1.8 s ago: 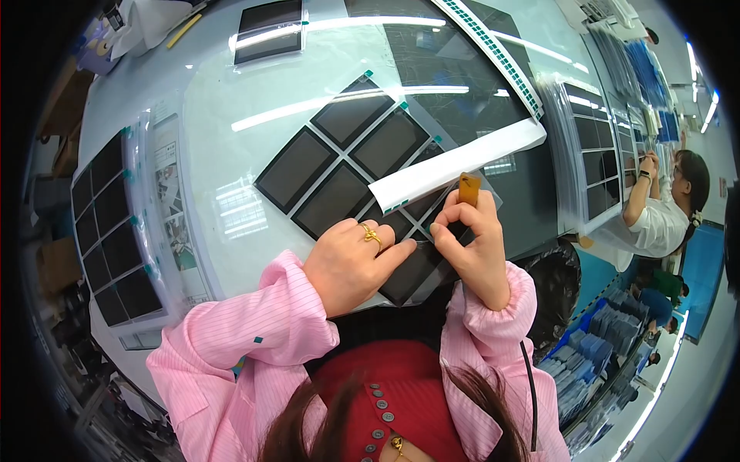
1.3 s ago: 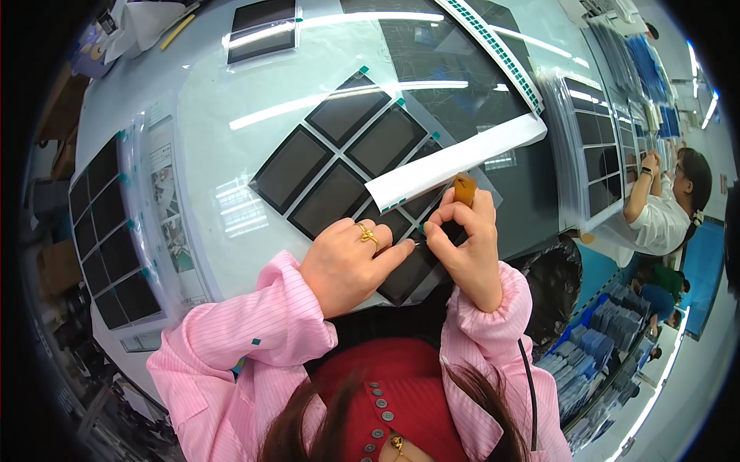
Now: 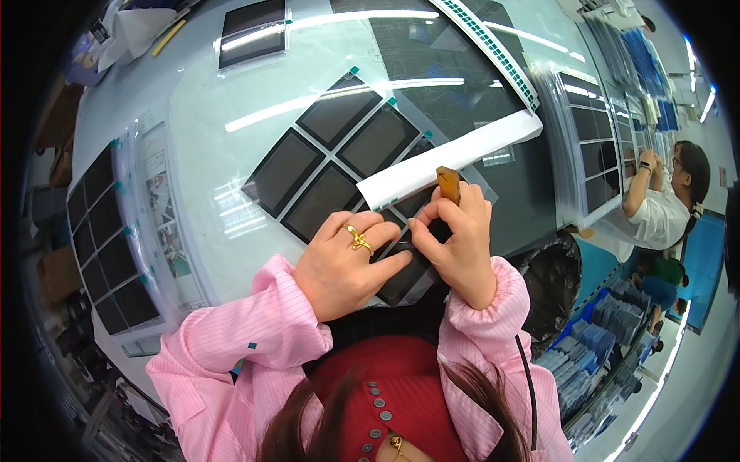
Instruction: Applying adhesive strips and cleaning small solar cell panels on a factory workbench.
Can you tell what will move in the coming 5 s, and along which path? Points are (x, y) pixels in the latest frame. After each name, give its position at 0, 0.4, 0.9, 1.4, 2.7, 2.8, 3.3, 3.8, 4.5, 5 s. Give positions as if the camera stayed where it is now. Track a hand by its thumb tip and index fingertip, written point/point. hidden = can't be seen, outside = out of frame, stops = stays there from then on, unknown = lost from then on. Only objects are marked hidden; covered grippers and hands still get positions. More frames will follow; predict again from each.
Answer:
small amber scraper: (449, 185) (456, 194) (460, 179) (463, 180) (404, 203) (403, 198) (387, 198) (406, 208) (382, 203) (432, 170)
left hand: (381, 265)/(404, 255) (383, 264)/(407, 252) (376, 253)/(402, 219) (337, 222)/(350, 209) (344, 228)/(360, 215) (345, 231)/(361, 217) (351, 232)/(360, 219) (355, 226)/(369, 196) (357, 237)/(368, 221) (357, 236)/(369, 216)
right hand: (413, 226)/(423, 221) (420, 232)/(428, 224) (409, 224)/(425, 207) (410, 226)/(427, 199) (386, 235)/(407, 237) (381, 232)/(408, 233) (365, 229)/(398, 227) (387, 233)/(412, 239) (363, 239)/(396, 232) (396, 216)/(406, 206)

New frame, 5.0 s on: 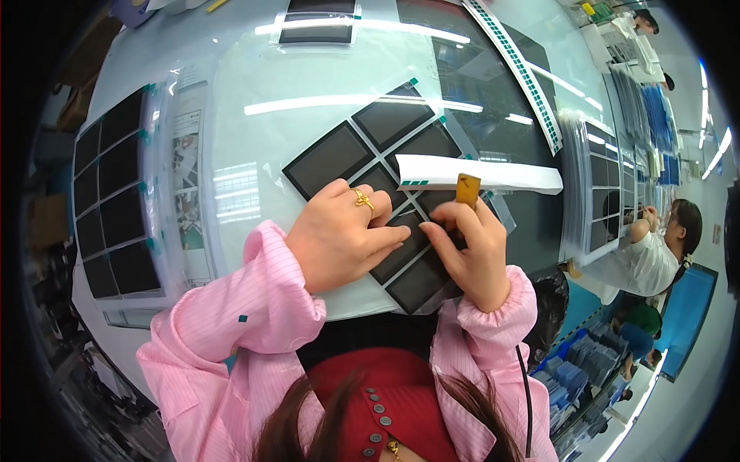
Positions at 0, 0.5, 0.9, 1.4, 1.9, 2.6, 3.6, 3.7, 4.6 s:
clear sheet of eight dark panels: (405, 185) (405, 185) (405, 185) (405, 185) (405, 185) (405, 185) (405, 185) (405, 185) (410, 204)
white sticker backing strip: (481, 173) (481, 173) (482, 173) (482, 154) stops
small amber scraper: (467, 191) (443, 193) (467, 163) (473, 166) (461, 164) (460, 164) (466, 154) (466, 153) (450, 189)
left hand: (385, 240)/(403, 223) (386, 231)/(403, 216) (385, 228)/(402, 205) (386, 232)/(399, 217) (390, 232)/(393, 223) (383, 225)/(403, 203) (371, 217)/(390, 190) (368, 211)/(388, 184) (340, 173)/(344, 159)
right hand: (425, 228)/(437, 220) (418, 228)/(423, 221) (430, 187)/(434, 176) (432, 204)/(438, 200) (424, 201)/(432, 198) (423, 199)/(431, 195) (409, 209)/(428, 182) (409, 206)/(429, 180) (426, 218)/(430, 221)

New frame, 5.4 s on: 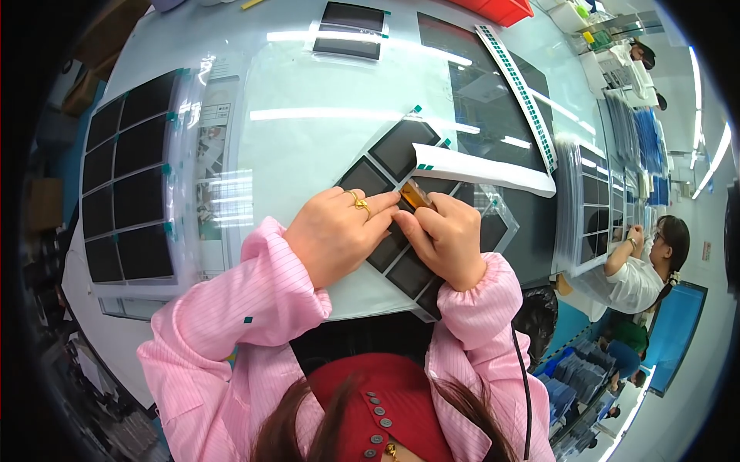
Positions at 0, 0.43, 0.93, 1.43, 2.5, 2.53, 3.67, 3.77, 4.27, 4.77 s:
small amber scraper: (415, 196) (415, 204) (474, 154) (475, 154) (437, 188) (436, 189) (423, 202) (415, 206) (408, 211) (413, 213)
left hand: (378, 230)/(385, 214) (380, 224)/(385, 208) (381, 222)/(388, 212) (377, 215)/(394, 201) (374, 212)/(383, 189) stops
right hand: (395, 215)/(424, 229) (400, 219)/(425, 232) (433, 181)/(439, 170) (436, 177)/(440, 169) (423, 216)/(414, 210) (423, 218)/(413, 211) (401, 220)/(423, 240) (394, 226)/(418, 244) (389, 232)/(412, 249) (392, 234)/(419, 254)

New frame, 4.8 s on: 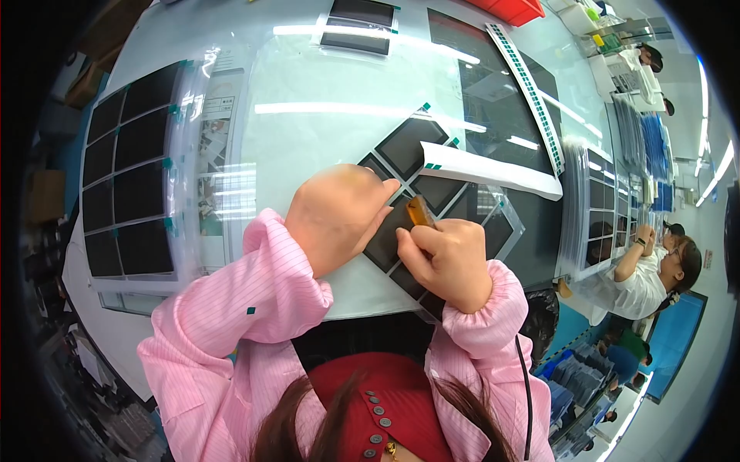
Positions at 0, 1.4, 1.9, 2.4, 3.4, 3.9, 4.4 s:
small amber scraper: (419, 213) (465, 150) (451, 147) (449, 148) (447, 137) (446, 138) (444, 178)
left hand: (379, 210)/(387, 185) (382, 219)/(398, 211) (383, 220)/(396, 213) (381, 223)/(392, 219) (384, 224)/(406, 196) (376, 218)/(378, 207) (347, 187)/(358, 176)
right hand: (397, 233)/(423, 254) (420, 190)/(429, 186) (417, 191)/(424, 185) (417, 189)/(424, 183) (466, 194)/(465, 190) (450, 148)/(454, 113) (445, 193)/(452, 159)

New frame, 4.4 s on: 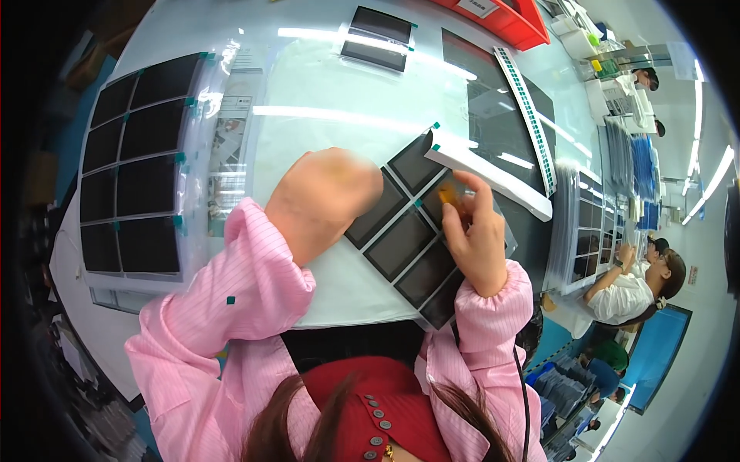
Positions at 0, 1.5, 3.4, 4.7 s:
white sticker backing strip: (494, 172) (509, 183) (484, 141) (484, 141)
small amber scraper: (447, 195) (469, 130) (422, 138) (431, 133)
left hand: (357, 198)/(369, 188) (355, 197)/(379, 176) unknown
right hand: (447, 209)/(457, 178) (443, 152)/(447, 143) (397, 176)/(402, 168) (397, 171)/(405, 165)

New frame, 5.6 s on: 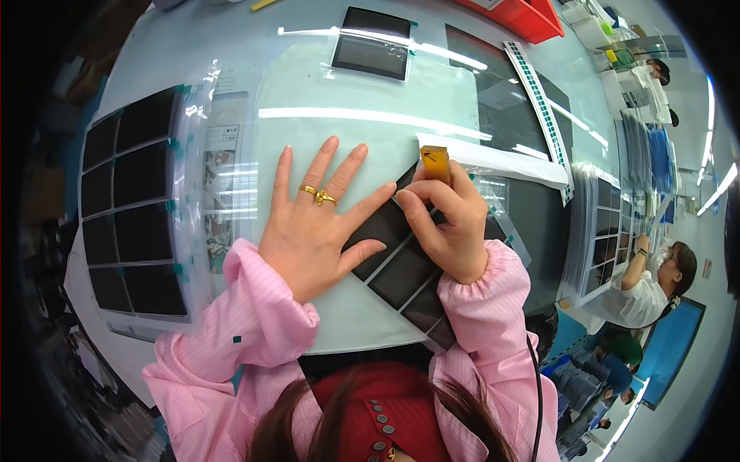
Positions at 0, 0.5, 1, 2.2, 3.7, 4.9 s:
white sticker backing strip: (498, 161) (524, 186) (508, 255) (522, 374) (478, 365) (478, 365)
small amber scraper: (436, 164) (468, 132) hidden hidden hidden hidden
left hand: (370, 247)/(391, 188) (363, 237)/(380, 180) (333, 213)/(350, 165) (340, 203)/(367, 158) (427, 228)/(450, 182) (472, 246)/(487, 216)
right hand: (405, 194)/(411, 189) (435, 161)/(449, 138) (360, 290)/(361, 272) (509, 351)/(516, 347) (399, 273)/(397, 274) (396, 272)/(397, 271)

